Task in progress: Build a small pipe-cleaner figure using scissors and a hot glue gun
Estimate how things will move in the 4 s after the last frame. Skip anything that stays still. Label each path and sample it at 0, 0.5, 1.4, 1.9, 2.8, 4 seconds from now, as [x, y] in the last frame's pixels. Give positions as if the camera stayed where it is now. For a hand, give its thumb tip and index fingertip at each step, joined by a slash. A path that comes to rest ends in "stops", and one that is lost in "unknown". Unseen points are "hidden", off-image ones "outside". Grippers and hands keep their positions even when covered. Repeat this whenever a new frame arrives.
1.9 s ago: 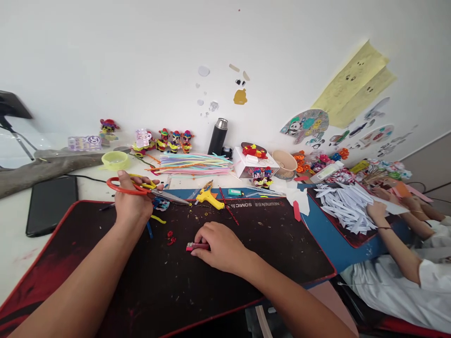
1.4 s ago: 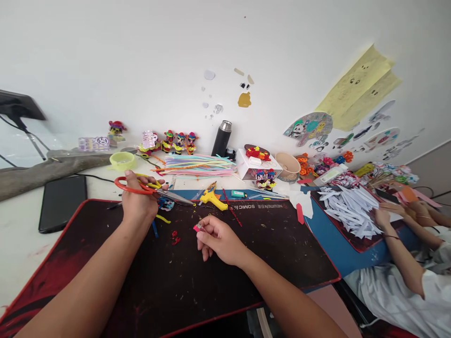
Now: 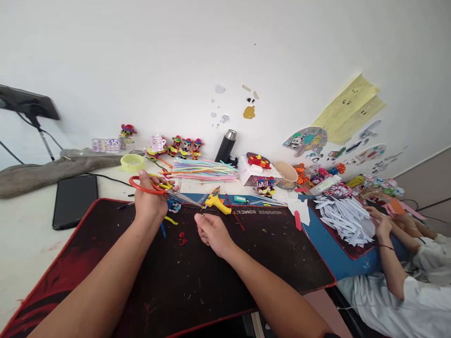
left hand: [138, 164]/[158, 181] [139, 163]/[159, 182] [145, 164]/[161, 182] [146, 165]/[160, 182] [145, 164]/[160, 182] [150, 166]/[162, 183]

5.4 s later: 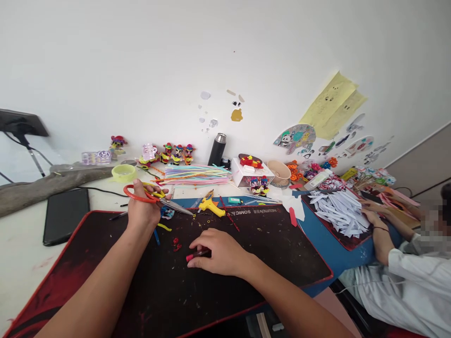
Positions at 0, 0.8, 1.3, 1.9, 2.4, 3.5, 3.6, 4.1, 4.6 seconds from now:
red and yellow handled scissors: [156, 198] [158, 198] [159, 197] [145, 194] hidden [159, 197] stops
tiny yellow pipe-cleaner ring: [194, 216] [195, 217] [195, 218] [198, 226] [203, 229] [203, 231] [203, 230] [204, 230] [208, 228]
left hand: [139, 174]/[152, 190] [140, 175]/[153, 190] [143, 174]/[155, 190] [125, 171]/[141, 186] unknown
right hand: [186, 267]/[188, 253] [195, 221]/[196, 221] [196, 220]/[196, 222] [199, 228]/[199, 230] [204, 230]/[206, 235] [206, 232]/[203, 234] [207, 231]/[203, 233] [206, 235]/[201, 235] [218, 227]/[212, 229]

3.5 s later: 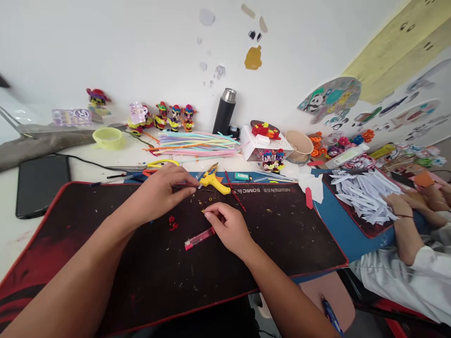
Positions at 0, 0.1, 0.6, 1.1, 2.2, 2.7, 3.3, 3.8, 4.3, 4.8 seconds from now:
tiny yellow pipe-cleaner ring: [203, 211] [203, 210] [204, 212] [209, 208] hidden hidden hidden [211, 201] hidden hidden
left hand: [198, 190]/[196, 188] [202, 201]/[203, 195] [208, 209]/[209, 212] [208, 203]/[212, 207] [208, 206]/[209, 211] [209, 207]/[209, 211] [208, 205]/[208, 211] [207, 200]/[207, 204] stops
right hand: [207, 213]/[203, 214] [207, 212]/[203, 214] [206, 217]/[201, 216] [220, 210]/[213, 211] [225, 209]/[218, 211] [225, 210]/[218, 212] [220, 212]/[213, 214] [218, 197]/[212, 204] [205, 172]/[201, 174] [207, 179]/[202, 181]

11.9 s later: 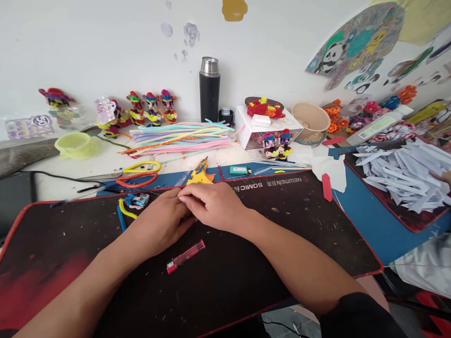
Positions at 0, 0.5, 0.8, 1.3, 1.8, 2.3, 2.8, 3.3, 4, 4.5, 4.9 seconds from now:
left hand: [193, 213]/[196, 215] [194, 213]/[196, 215] [193, 213]/[195, 214] [195, 212]/[197, 214] [194, 213]/[197, 214] [197, 211]/[202, 211] [194, 205]/[198, 209] [192, 205]/[202, 207] [194, 208]/[204, 215] [193, 207]/[198, 213] [194, 207]/[196, 214]
right hand: [181, 197]/[179, 199] [181, 197]/[178, 199] [182, 196]/[180, 198] [182, 196]/[180, 198] [182, 195]/[180, 198] [183, 196]/[180, 197] [189, 190]/[184, 193] [189, 188]/[184, 191] [187, 191]/[183, 194] stops

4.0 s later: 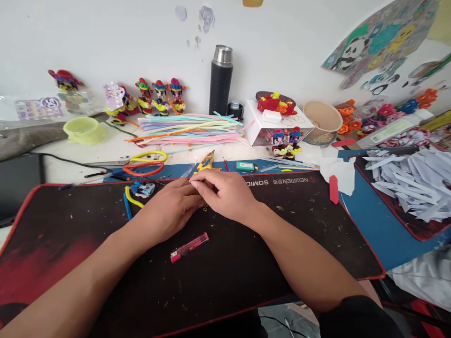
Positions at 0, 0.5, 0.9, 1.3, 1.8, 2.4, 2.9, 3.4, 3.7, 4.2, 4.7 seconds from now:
left hand: [200, 201]/[209, 208] [199, 199]/[203, 206] [199, 200]/[201, 206] [200, 200]/[203, 205] [184, 178]/[185, 180] [137, 153]/[146, 155] [137, 155]/[147, 156] [143, 157]/[153, 161] [150, 161]/[158, 163] [158, 165]/[166, 166] [162, 167]/[170, 170]
right hand: [194, 182]/[190, 185] [194, 183]/[189, 186] [194, 182]/[189, 187] [196, 180]/[191, 183] [209, 164]/[205, 166] [198, 186]/[194, 189] [199, 232]/[195, 235] [198, 231]/[196, 235] [205, 218]/[201, 221] [212, 206]/[208, 203] [212, 206]/[208, 206]

